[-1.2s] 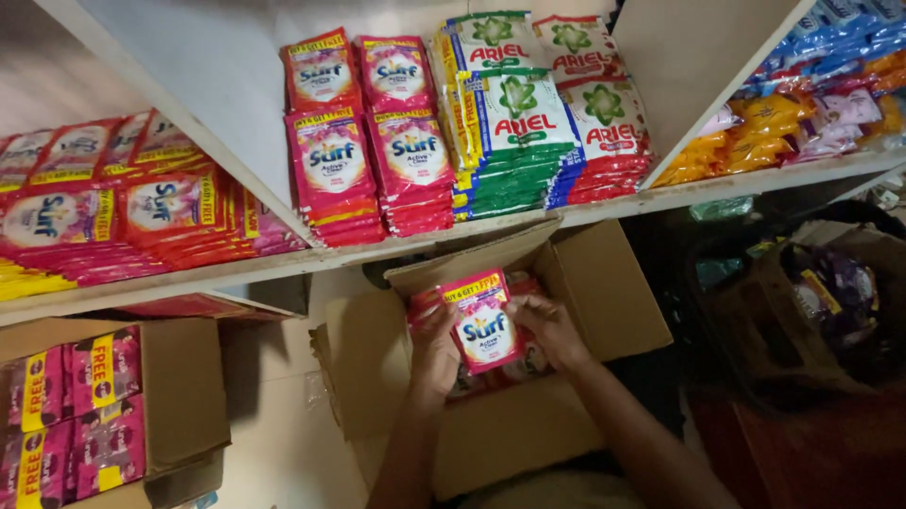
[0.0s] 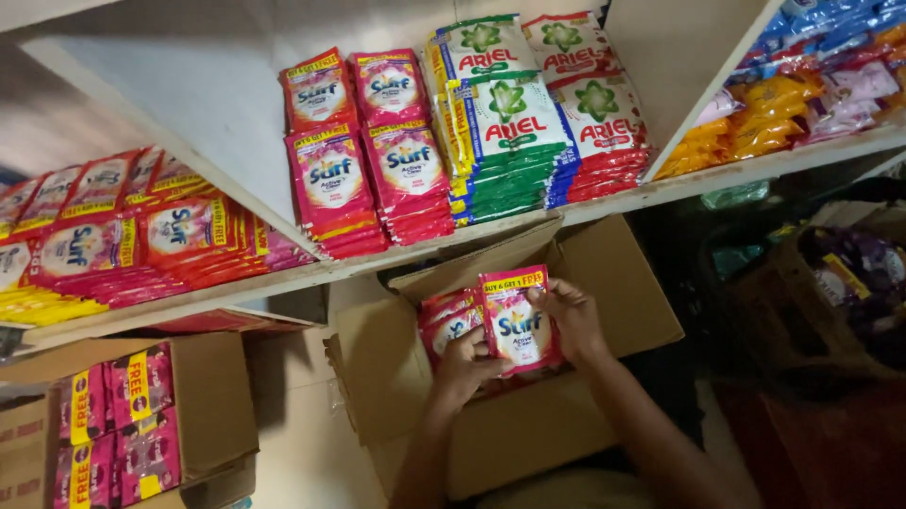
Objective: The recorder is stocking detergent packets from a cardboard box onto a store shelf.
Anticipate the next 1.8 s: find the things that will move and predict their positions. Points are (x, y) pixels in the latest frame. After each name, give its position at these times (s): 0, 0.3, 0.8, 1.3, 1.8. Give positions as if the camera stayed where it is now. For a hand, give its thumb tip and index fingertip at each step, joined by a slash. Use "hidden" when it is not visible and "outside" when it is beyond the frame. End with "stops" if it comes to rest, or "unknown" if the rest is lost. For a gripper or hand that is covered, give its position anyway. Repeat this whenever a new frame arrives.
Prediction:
pink Surf detergent packet bundle: (520, 321) (528, 314) (513, 318) (478, 307) (471, 288)
left hand: (511, 363)/(505, 328) (513, 361)/(503, 316) (507, 338)/(501, 309) (453, 308)/(457, 295) (445, 300)/(440, 284)
right hand: (532, 293)/(532, 289) (543, 287)/(541, 283) (536, 286)/(532, 289) (509, 299)/(502, 292) (503, 264)/(498, 267)

